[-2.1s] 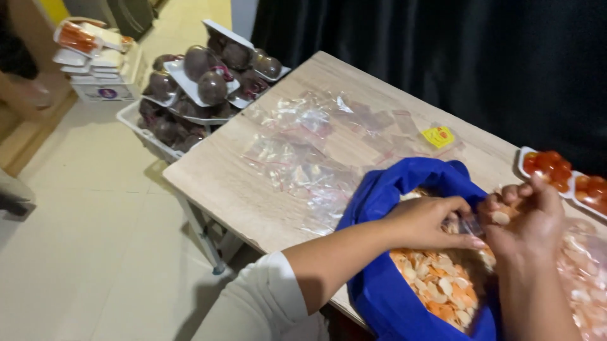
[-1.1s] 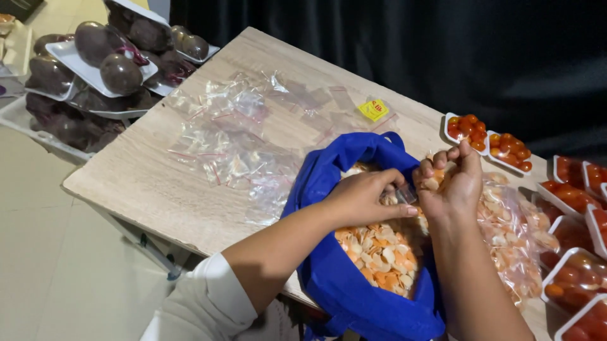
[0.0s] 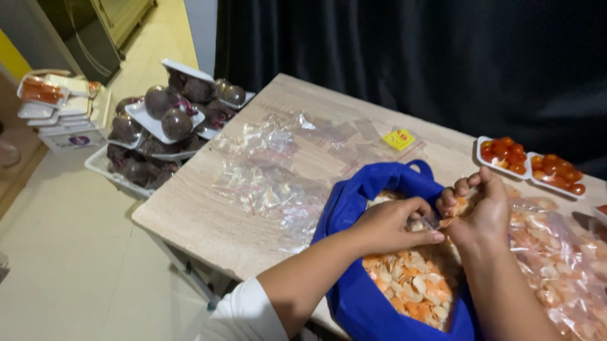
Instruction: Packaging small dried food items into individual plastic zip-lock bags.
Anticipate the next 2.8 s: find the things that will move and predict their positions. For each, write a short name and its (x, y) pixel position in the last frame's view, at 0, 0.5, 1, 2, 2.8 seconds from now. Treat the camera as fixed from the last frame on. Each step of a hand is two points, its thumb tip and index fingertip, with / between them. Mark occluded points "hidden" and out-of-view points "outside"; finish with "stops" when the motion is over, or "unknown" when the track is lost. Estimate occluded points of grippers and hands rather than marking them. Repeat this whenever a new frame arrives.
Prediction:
small clear zip-lock bag: (422, 224) (421, 224) (422, 223) (407, 205) (402, 199)
handful of orange and white dried chips: (457, 207) (458, 207) (462, 205) (480, 203) hidden
left hand: (443, 240)/(429, 223) (438, 238)/(430, 224) (440, 234)/(432, 218) (411, 180)/(431, 195) (401, 170)/(425, 186)
right hand: (480, 170)/(476, 185) (481, 168)/(477, 184) (483, 168)/(481, 184) (508, 163)/(499, 180) (496, 164)/(484, 181)

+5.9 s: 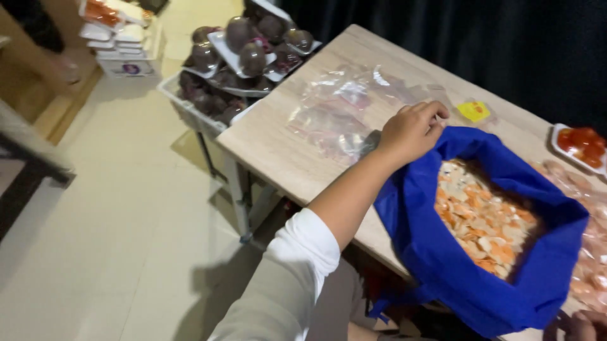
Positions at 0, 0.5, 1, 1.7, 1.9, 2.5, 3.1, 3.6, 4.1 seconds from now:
small clear zip-lock bag: hidden hidden hidden (374, 115) (387, 94) (492, 158) (500, 176) (497, 172) (507, 146)
left hand: (438, 126)/(444, 116) (384, 152)/(383, 140) (391, 161)/(388, 150) (375, 109)/(374, 111) (373, 85)/(372, 91) (466, 133)/(468, 137) (495, 196)/(523, 159) (512, 195)/(514, 159) (519, 140)/(509, 126)

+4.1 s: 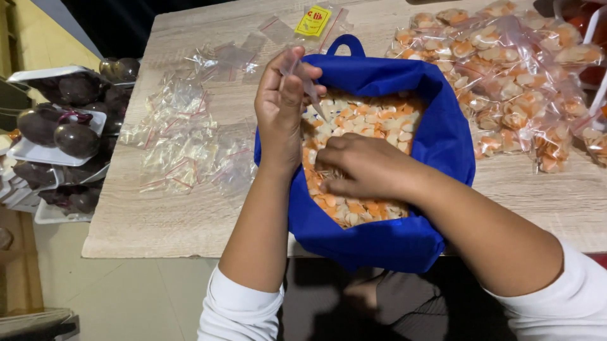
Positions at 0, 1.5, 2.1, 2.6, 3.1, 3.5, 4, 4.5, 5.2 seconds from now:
small clear zip-lock bag: (305, 83) (343, 107) (344, 107) (343, 106) (358, 120) (362, 121) (363, 125) stops
handful of orange and white dried chips: (328, 174) hidden hidden (374, 117) (410, 85) (407, 90) (403, 98) (400, 103) (408, 98)
left hand: (296, 78)/(301, 52) (363, 127)/(349, 85) (365, 126)/(345, 88) (365, 119)/(348, 86) (382, 134)/(368, 106) (388, 138)/(373, 110) stops
right hand: (324, 190)/(329, 171) (355, 108)/(352, 106) (358, 103)/(359, 103) (365, 91)/(363, 93) (418, 42)/(411, 61) (424, 39)/(415, 63) (433, 39)/(416, 74) (424, 41)/(413, 73) (426, 48)/(414, 75)

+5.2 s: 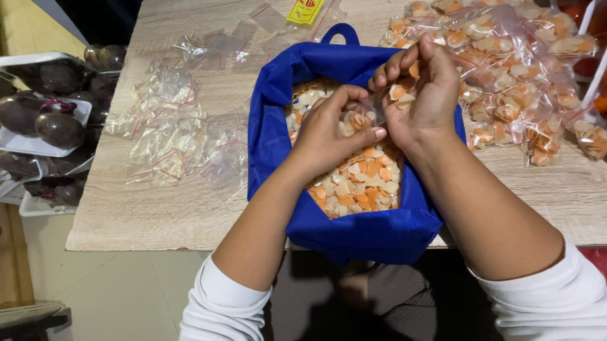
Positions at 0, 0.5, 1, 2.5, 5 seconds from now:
handful of orange and white dried chips: (403, 89) (400, 96) (392, 101) hidden hidden
left hand: (383, 134)/(368, 99) (385, 137)/(368, 101) (384, 135)/(368, 102) (379, 129)/(366, 102) (262, 122)/(255, 135)
right hand: (423, 36)/(410, 65) (414, 48)/(403, 55) (422, 46)/(406, 59) (413, 50)/(392, 67) (303, 92)/(305, 93)

